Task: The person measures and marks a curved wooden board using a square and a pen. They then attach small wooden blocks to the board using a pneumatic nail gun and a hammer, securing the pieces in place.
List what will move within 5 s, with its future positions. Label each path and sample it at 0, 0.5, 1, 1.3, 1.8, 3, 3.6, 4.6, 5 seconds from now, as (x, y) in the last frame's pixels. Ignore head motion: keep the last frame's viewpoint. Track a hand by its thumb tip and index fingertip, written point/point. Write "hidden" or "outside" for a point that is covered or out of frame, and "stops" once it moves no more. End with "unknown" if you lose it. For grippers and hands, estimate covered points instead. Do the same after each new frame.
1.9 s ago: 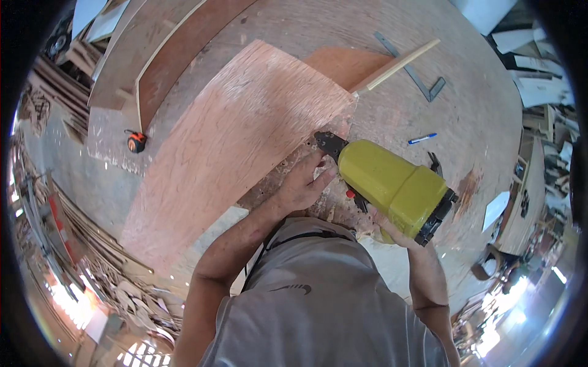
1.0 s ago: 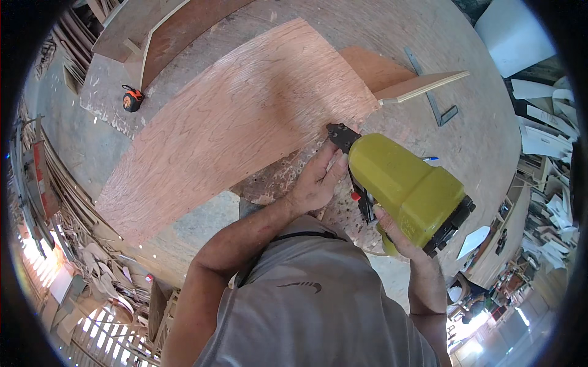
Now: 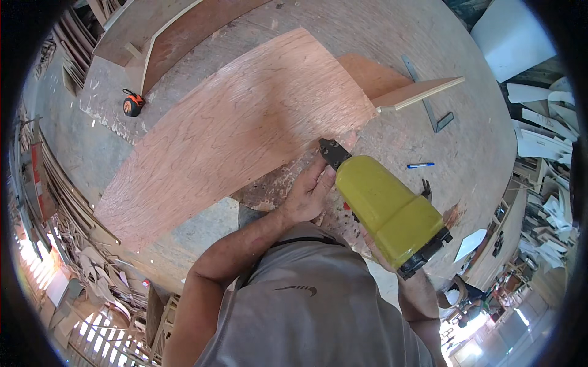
yellow-green pneumatic nail gun: (386, 207) (384, 202) (399, 217) (421, 230) (394, 210) (408, 222) (395, 265) (416, 248) (416, 248)
curved plywood assembly with corner blocks: (246, 131) (246, 131) (246, 131) (246, 131) (251, 129) (254, 125) (255, 125) (255, 120) (262, 131)
left hand: (333, 172)/(342, 154) (334, 170)/(342, 151) (340, 185)/(345, 164) (333, 197)/(340, 175) (334, 178)/(345, 162) (312, 178)/(325, 158) (229, 61)/(207, 70) (240, 52)/(216, 58) (214, 59)/(214, 78)
right hand: (365, 226)/(371, 204) (363, 226)/(368, 207) (369, 231)/(376, 214) (378, 244)/(383, 226) (363, 235)/(370, 215) (379, 246)/(390, 230) (407, 267)/(404, 261) (363, 104)/(382, 87) (360, 59)/(375, 76)

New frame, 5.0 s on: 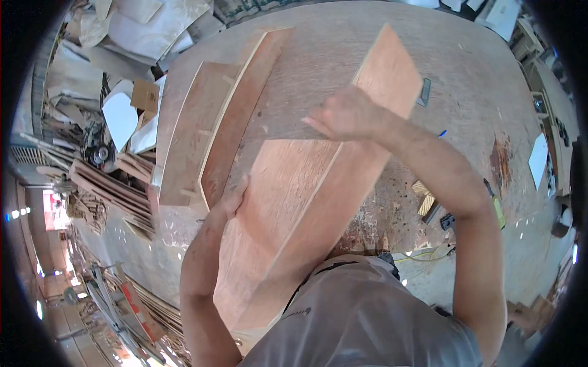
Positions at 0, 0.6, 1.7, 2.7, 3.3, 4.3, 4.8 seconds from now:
curved plywood assembly with corner blocks: (303, 202) (298, 186) (294, 183) stops
claw hammer with dark handle: (431, 212) (431, 212) (357, 157) (329, 156) (312, 151) (312, 153) (300, 157)
left hand: (246, 175)/(255, 185) (289, 184)/(271, 172) (307, 182)/(279, 160) (307, 179)/(279, 159) stops
right hand: (313, 124)/(332, 123) (320, 105)/(320, 93) (357, 177)/(359, 159) (340, 173)/(342, 155) (323, 167)/(327, 151) (322, 173)/(320, 161) (322, 176)/(320, 160)

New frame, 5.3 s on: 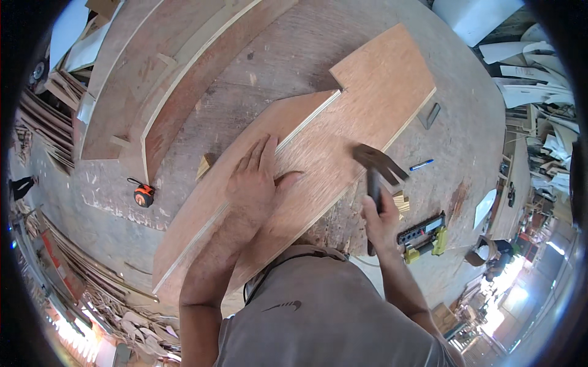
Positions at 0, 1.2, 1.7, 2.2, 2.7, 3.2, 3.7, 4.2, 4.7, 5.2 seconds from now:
yellow-green pneumatic nail gun: (426, 240) (451, 228) (404, 206) (401, 210) (406, 212) (402, 210) (402, 209) (401, 218) (389, 229) (389, 228)
claw hammer with dark handle: (374, 183) (376, 202) stops
left hand: (296, 175)/(270, 138) (343, 211)/(341, 184) (330, 191)/(328, 167) (324, 187)/(322, 157) (325, 188)/(325, 159) (329, 190)/(330, 163) (330, 188)/(328, 160) (330, 195)/(333, 167) (323, 192)/(326, 169) (322, 194)/(322, 166)
right hand: (363, 199)/(369, 185) (453, 236)/(449, 238) (383, 236)/(384, 226) (375, 237)/(375, 222) (370, 238)/(371, 222) (364, 243)/(366, 225) (366, 243)/(369, 224) (369, 248)/(373, 229) (373, 253)/(377, 233) (374, 254)/(379, 232)

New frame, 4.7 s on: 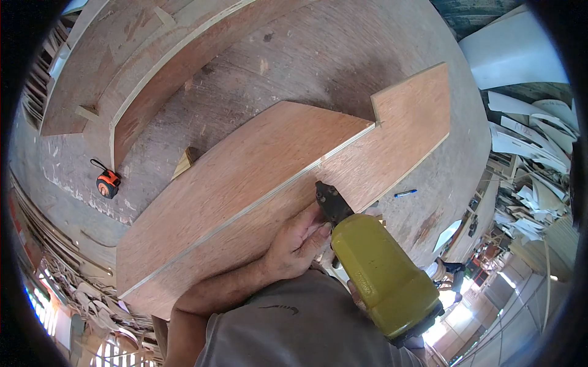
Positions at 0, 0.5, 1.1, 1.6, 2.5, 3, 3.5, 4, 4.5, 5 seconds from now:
yellow-green pneumatic nail gun: (379, 269) (379, 267) (407, 263) (387, 257) (389, 251) stops
curved plywood assembly with corner blocks: (279, 192) (279, 192) (279, 192) (272, 160) (288, 207) (258, 217) (277, 194) stops
claw hammer with dark handle: (362, 230) (362, 230) (362, 230) (362, 230) (362, 230) (352, 222) (363, 218) (361, 159) (338, 154) (331, 144)
left hand: (328, 231)/(334, 203) (326, 231)/(330, 200) (275, 228)/(279, 199) (180, 165)/(175, 165) (190, 267)/(166, 264) (260, 272)/(252, 272) (270, 188)/(270, 179) (277, 152)/(273, 140) stops
right hand: (363, 293)/(371, 277) (364, 294)/(373, 276) (398, 269)/(404, 262) (393, 258)/(390, 255) (379, 189)/(335, 168) (355, 213)/(363, 205) (360, 214)/(362, 209) (368, 171)/(359, 149) (342, 159)/(329, 142) (333, 149)/(321, 134)

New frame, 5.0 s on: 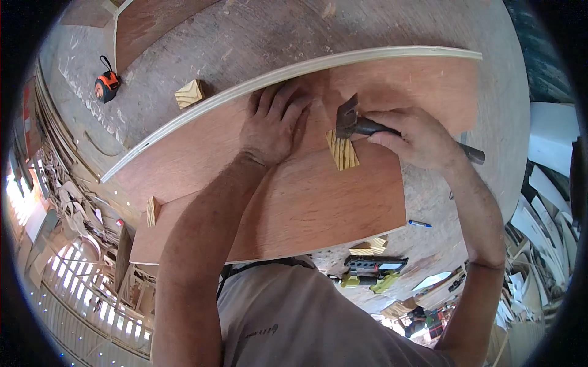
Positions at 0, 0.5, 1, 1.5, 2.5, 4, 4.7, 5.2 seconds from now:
yellow-green pneumatic nail gun: (374, 273) (374, 273) (374, 273) (374, 273) (374, 273) (374, 273) (368, 259) (423, 302)
curved plywood assembly with corner blocks: (290, 159) (290, 159) (290, 159) (290, 159) (290, 159) (290, 159) (302, 173) (264, 200)
claw hammer with dark handle: (375, 128) (372, 123) (395, 129) (365, 113) (366, 111) (444, 144) (430, 166) (430, 166)
left hand: (303, 114)/(306, 96) (300, 113)/(304, 96) (302, 114)/(305, 97) (303, 112)/(305, 95) (302, 114)/(306, 99) (302, 111)/(305, 94) (325, 228)/(331, 164) (330, 229)/(339, 185)
right hand: (374, 136)/(367, 112) (375, 143)/(365, 119) (396, 151)/(387, 125) (369, 141)/(359, 121) (371, 133)/(360, 114) (428, 146)/(437, 130) (374, 265)/(372, 259) (429, 292)/(433, 283)

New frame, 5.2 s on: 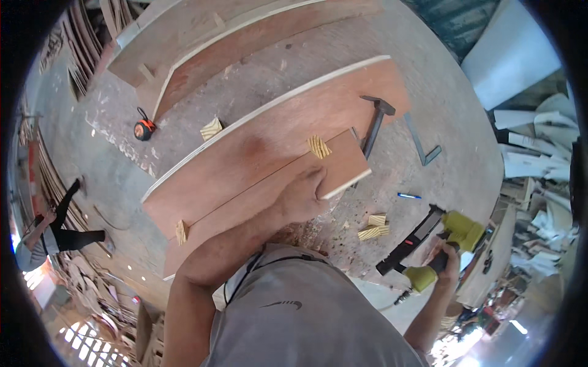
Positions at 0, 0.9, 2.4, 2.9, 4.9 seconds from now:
yellow-green pneumatic nail gun: (439, 244) (317, 135) (328, 141) (323, 145) (389, 257)
curved plywood assembly with corner blocks: (271, 165) (264, 199) (274, 194) (273, 193) (286, 184)
left hand: (326, 200)/(321, 165) (319, 168)/(330, 173) (312, 173)/(322, 168) (306, 177)/(316, 170) (245, 169)/(231, 158)
right hand: (446, 245)/(446, 238) (356, 163)/(354, 153) (354, 162)/(353, 148) (345, 167)/(345, 150) (403, 243)/(405, 241)

